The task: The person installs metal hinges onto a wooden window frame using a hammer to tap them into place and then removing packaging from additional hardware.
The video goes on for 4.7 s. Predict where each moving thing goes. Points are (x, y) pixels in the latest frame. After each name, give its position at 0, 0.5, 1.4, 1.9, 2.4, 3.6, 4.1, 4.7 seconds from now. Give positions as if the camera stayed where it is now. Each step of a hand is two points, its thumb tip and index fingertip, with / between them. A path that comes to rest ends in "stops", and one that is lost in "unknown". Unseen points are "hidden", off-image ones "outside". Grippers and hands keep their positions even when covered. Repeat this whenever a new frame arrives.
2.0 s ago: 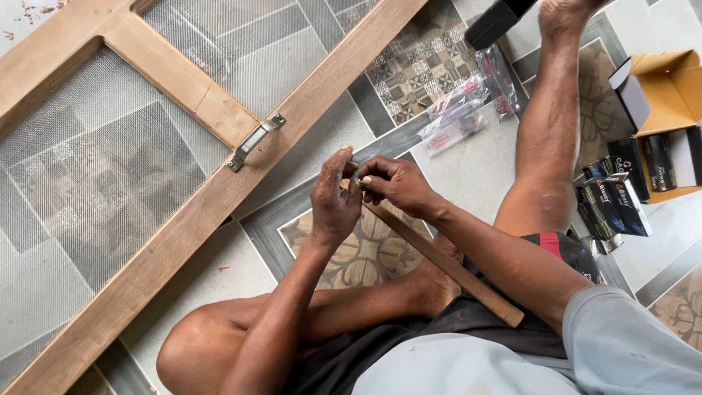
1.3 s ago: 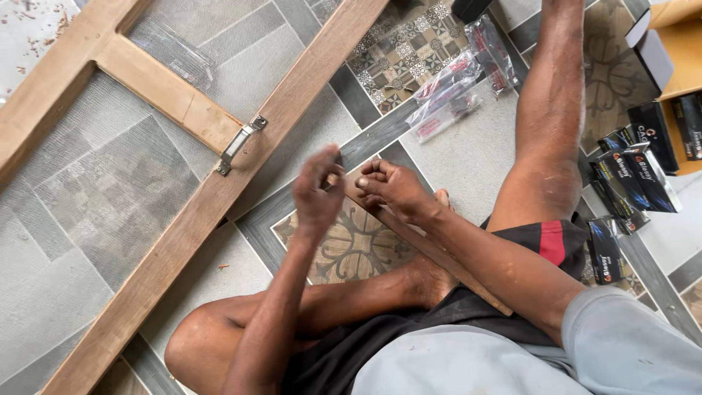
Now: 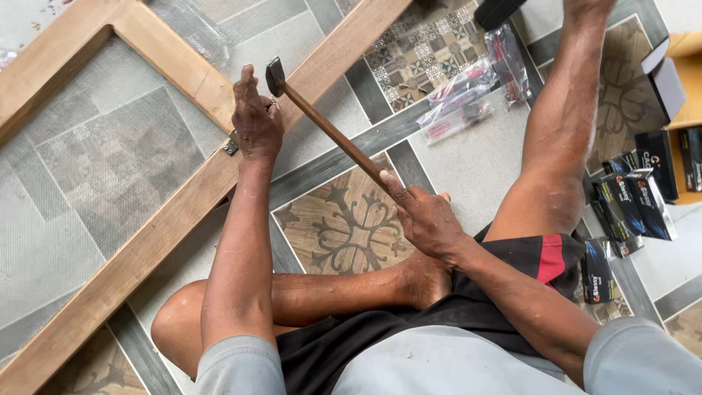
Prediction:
hammer with wooden handle: (353, 153) (346, 144) (398, 80) (390, 88) (379, 86) (312, 140) (371, 231) (332, 238)
wooden window frame with mesh: (175, 66) (175, 66) (175, 66) (175, 66) (175, 66) (175, 66) (175, 66) (212, 47)
left hand: (268, 106)/(243, 64) (268, 106)/(239, 68) (273, 121)/(231, 78) (283, 141)/(221, 87) (279, 131)/(220, 76) (272, 134)/(216, 78) (263, 136)/(202, 83) (168, 271)/(104, 236)
right hand: (397, 211)/(386, 172) (396, 212)/(384, 174) (403, 175)/(425, 141) (390, 174)/(407, 145) (380, 173)/(394, 146) (371, 203)/(360, 171) (403, 267)/(391, 216) (343, 170)/(324, 132)

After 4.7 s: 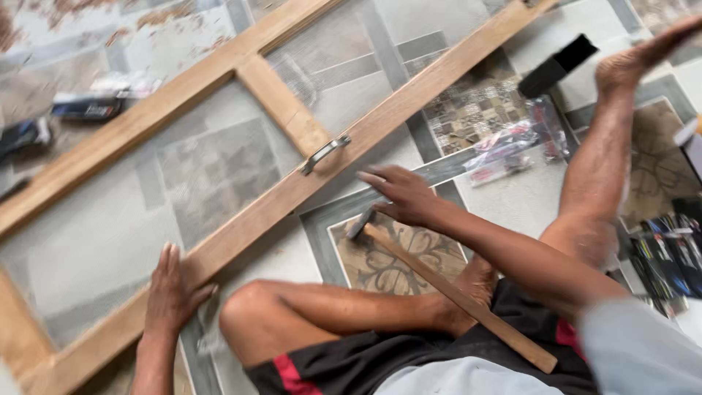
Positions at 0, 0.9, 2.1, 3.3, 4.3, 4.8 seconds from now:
wooden window frame with mesh: (280, 108) (226, 79) (331, 62) (355, 73) (182, 183) (182, 183)
black Glossy tower bolt box: (675, 252) (675, 252) (675, 252) (604, 223) (592, 217) outside
left hand: (213, 294)/(167, 255) (250, 232)/(201, 189) (459, 261)/(434, 194) (449, 207)/(453, 231) (440, 264)/(425, 237) (416, 277)/(396, 189)
right hand: (378, 209)/(365, 175) (274, 135)/(265, 118) (609, 249)/(649, 224) (580, 257)/(599, 250) (566, 227)/(581, 228) (586, 233)/(582, 188)

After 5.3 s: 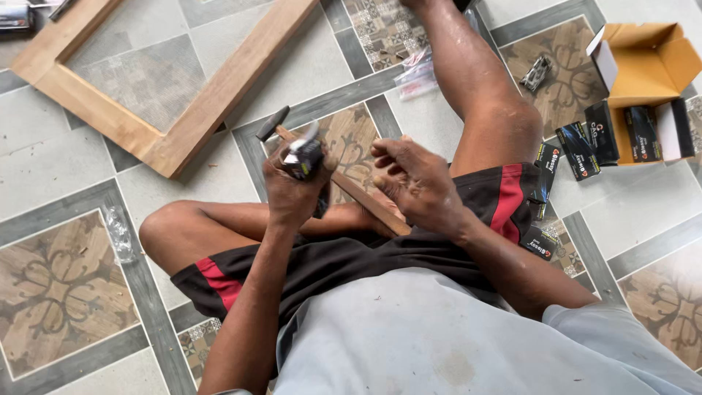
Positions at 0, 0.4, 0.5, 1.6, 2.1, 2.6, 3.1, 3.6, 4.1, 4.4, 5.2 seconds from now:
black Glossy tower bolt box: (304, 165) (345, 174) (352, 182) hidden (84, 291) stops
steel tower bolt: hidden (334, 182) (338, 188) (403, 130) (338, 155) (327, 170) (331, 173) (339, 173) (335, 174) (340, 175) (347, 164)
clear plastic wrapper with red print: hidden hidden hidden (401, 131) (336, 156) (326, 171) (331, 173) (339, 173) (335, 174) (340, 175) (347, 166)
left hand: (334, 158)/(323, 147) (357, 196)/(337, 153) (359, 205)/(338, 156) unknown
right hand: (373, 179)/(370, 142) (366, 205)/(360, 190) (367, 210)/(360, 199) (432, 119)/(427, 117) (374, 143)/(365, 150) (344, 181)/(349, 147) (337, 170)/(341, 163) (342, 168)/(346, 157) (347, 178)/(352, 140) (361, 153)/(358, 154) (364, 166)/(366, 156)

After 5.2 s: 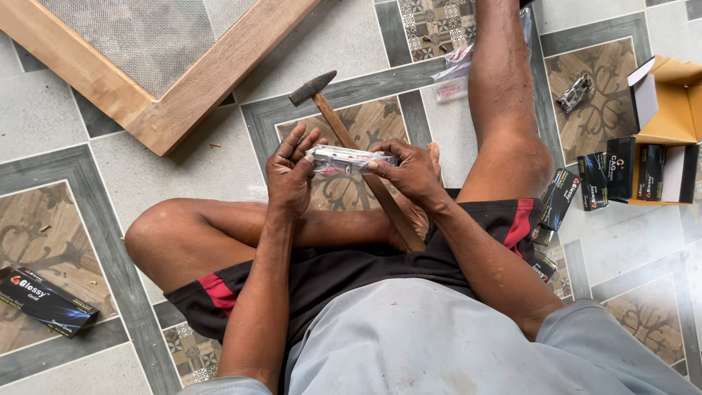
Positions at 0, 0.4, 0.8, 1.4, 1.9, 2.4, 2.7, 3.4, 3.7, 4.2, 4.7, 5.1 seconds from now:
steel tower bolt: (349, 160) (351, 159) (335, 168) (331, 163) (357, 146) (359, 153) (358, 157) (347, 174) (351, 177) (353, 169) (359, 171) (349, 154)
clear plastic wrapper with red print: (349, 162) (351, 162) (333, 170) (329, 164) (357, 146) (359, 154) (358, 158) (347, 174) (351, 179) (353, 170) (360, 172) (351, 154)
left hand: (311, 159)/(305, 126) (318, 155)/(312, 132) (298, 151)/(334, 141) (286, 153)/(336, 139) (306, 157)/(329, 129) (321, 154)/(327, 137) (324, 156)/(330, 139) (329, 155)/(323, 131) (327, 156)/(317, 134) (325, 164)/(309, 128) (342, 172)/(320, 131) (315, 155)/(299, 127)
right hand: (368, 165)/(369, 152) (373, 161)/(382, 145) (353, 164)/(364, 146) (360, 157)/(372, 150) (400, 119)/(397, 126) (401, 130)/(397, 133) (396, 128)/(397, 133) (370, 177)/(364, 166) (373, 173)/(367, 168) (376, 164)/(373, 163) (373, 165)/(374, 164) (382, 162)/(383, 152)

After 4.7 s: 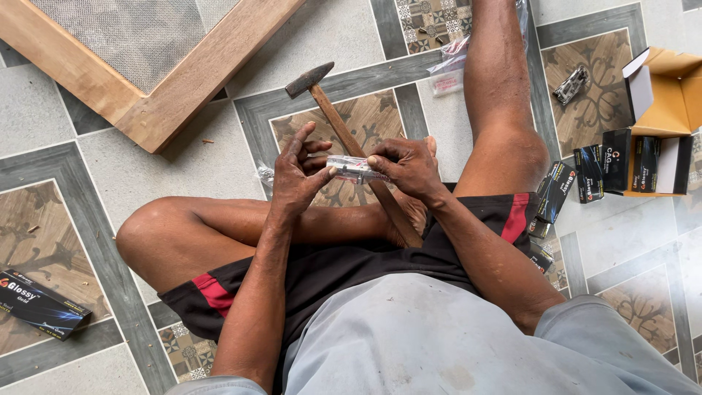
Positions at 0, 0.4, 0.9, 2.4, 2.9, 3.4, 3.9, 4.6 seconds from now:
steel tower bolt: (354, 168) (344, 151) (342, 165) (347, 239) (305, 213) (147, 122) (142, 113) (136, 114)
clear plastic wrapper with red print: (355, 169) (347, 151) (348, 165) hidden hidden hidden hidden hidden
left hand: (338, 169)/(314, 127) (310, 152)/(293, 123) (317, 144)/(317, 127) (306, 171)/(324, 163) (297, 191)/(294, 180) (105, 134)/(72, 125) (122, 135)/(78, 123) (116, 136)/(88, 128)
right hand: (369, 162)/(370, 161) (378, 159)/(380, 149) (370, 177)/(377, 173) (362, 236)/(350, 234) (320, 204)/(310, 202) (150, 101)/(151, 98) (169, 104)/(150, 88) (150, 99)/(137, 71)

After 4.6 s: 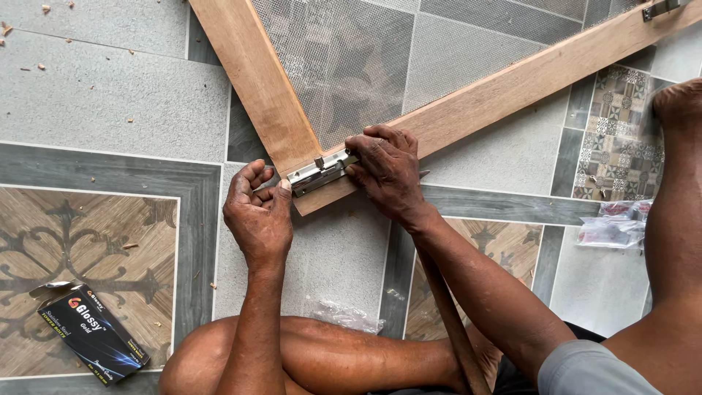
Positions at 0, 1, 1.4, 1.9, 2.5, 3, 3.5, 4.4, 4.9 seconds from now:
steel tower bolt: (320, 172) (319, 175) (321, 173) (319, 174) (318, 173) (319, 173) (319, 173) (349, 188) (349, 188)
left hand: (287, 183)/(262, 163) (281, 181)/(259, 164) (284, 185)/(262, 164) (282, 184)/(262, 162) (283, 182)/(265, 161) (287, 181)/(269, 160) (284, 182)/(265, 162) (254, 173)/(236, 161) (362, 216)/(366, 203)
right hand: (343, 167)/(347, 139) (355, 171)/(373, 121) (353, 168)/(354, 137) (351, 169)/(352, 132) (350, 168)/(349, 136) (353, 166)/(351, 135) (353, 168)/(356, 127) (422, 165)/(452, 119) (587, 173)/(586, 164)

